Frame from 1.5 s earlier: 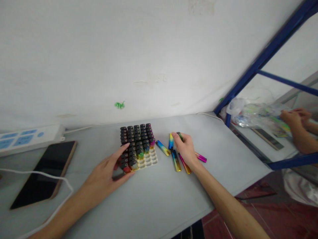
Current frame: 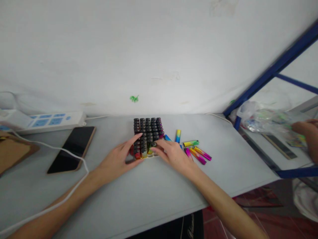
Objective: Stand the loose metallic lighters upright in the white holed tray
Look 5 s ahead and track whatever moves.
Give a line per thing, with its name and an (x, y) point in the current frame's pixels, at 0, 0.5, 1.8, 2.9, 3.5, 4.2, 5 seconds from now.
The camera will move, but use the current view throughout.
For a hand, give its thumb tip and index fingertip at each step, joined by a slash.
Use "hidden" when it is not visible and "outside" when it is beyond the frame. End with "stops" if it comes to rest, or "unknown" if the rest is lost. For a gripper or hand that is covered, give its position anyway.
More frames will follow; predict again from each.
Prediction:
blue-gold metallic lighter: (167, 139) (167, 139) (167, 139) (173, 137) (175, 131) (173, 134) (178, 140)
right hand: (151, 150)/(156, 154) (149, 150)/(154, 150) (174, 139)/(174, 137) (168, 137)/(169, 139) (174, 131)/(173, 134) (170, 135)/(168, 138) (167, 137)/(174, 146)

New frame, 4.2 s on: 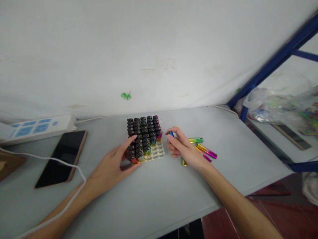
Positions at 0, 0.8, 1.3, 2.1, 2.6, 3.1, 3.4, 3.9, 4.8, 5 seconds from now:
blue-gold metallic lighter: (171, 135) (178, 141) (167, 143) (154, 145) stops
green-gold metallic lighter: (196, 141) (196, 141) (196, 141) (196, 141) (196, 141) (196, 141) (196, 141) (191, 141) (189, 135) (189, 135)
right hand: (168, 136)/(167, 139) (166, 137)/(175, 146) (164, 139)/(164, 143) (153, 148)/(156, 147) (193, 131)/(191, 131) (197, 130)/(193, 130) (204, 136)/(202, 132) (196, 142)/(196, 140) (198, 135)/(197, 134) (201, 138)/(203, 139)

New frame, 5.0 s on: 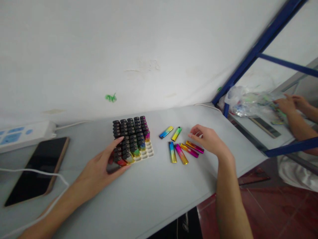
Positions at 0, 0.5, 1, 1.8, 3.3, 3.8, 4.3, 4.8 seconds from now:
pink-gold metallic lighter: (195, 147) (193, 146) (194, 137) (160, 128) (156, 139) (150, 140) stops
right hand: (188, 136)/(190, 136) (194, 146)/(191, 144) (192, 137)/(193, 137) (155, 121)/(153, 126) (148, 135)/(160, 143) (146, 143)/(151, 142) (148, 145)/(152, 146) (148, 148)/(152, 145)

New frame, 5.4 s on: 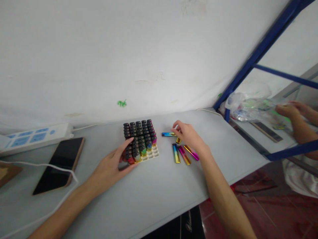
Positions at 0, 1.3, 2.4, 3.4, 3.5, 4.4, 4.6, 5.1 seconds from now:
green-gold metallic lighter: (179, 137) (174, 128) (154, 148) (143, 154) stops
blue-gold metallic lighter: (169, 134) (169, 134) (169, 134) (169, 134) (163, 132) (169, 124) (168, 124) (169, 134)
right hand: (171, 130)/(171, 130) (171, 120)/(169, 123) (148, 145)/(151, 146) (154, 146)/(161, 150) (162, 136)/(167, 141) (165, 126)/(164, 125) (164, 125)/(164, 127) (160, 131)/(168, 141)

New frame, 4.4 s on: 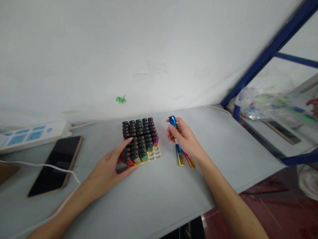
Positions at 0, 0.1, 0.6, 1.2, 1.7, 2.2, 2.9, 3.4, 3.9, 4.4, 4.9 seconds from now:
blue-gold metallic lighter: (173, 124) (172, 125) (172, 135) (161, 133) (153, 148) (151, 150) stops
pink-gold metallic lighter: (196, 157) (196, 157) (196, 157) (196, 157) (196, 157) (196, 157) (196, 157) (187, 143) (169, 125) (167, 132) (169, 139)
right hand: (168, 125)/(166, 124) (166, 124)/(167, 126) (162, 130)/(171, 142) (159, 133)/(159, 134) (155, 149)/(156, 149) (151, 152)/(155, 154) (190, 140)/(190, 138) (184, 135)/(184, 139) (165, 118)/(171, 125) (168, 123)/(166, 139) (166, 127)/(172, 143)

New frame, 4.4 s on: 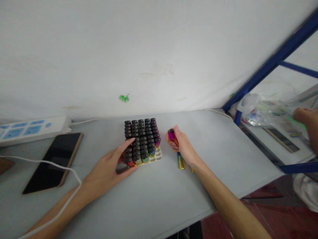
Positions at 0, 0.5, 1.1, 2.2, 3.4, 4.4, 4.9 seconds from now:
pink-gold metallic lighter: (172, 135) (173, 143) (169, 137) (159, 148) (158, 146) stops
blue-gold metallic lighter: (180, 160) (180, 160) (180, 160) (180, 160) (174, 129) (168, 134) (154, 157)
right hand: (172, 125)/(168, 141) (169, 129)/(174, 146) (169, 128)/(164, 133) (161, 146)/(165, 148) (168, 122)/(172, 135) (167, 134)/(165, 135) (156, 157)/(155, 157)

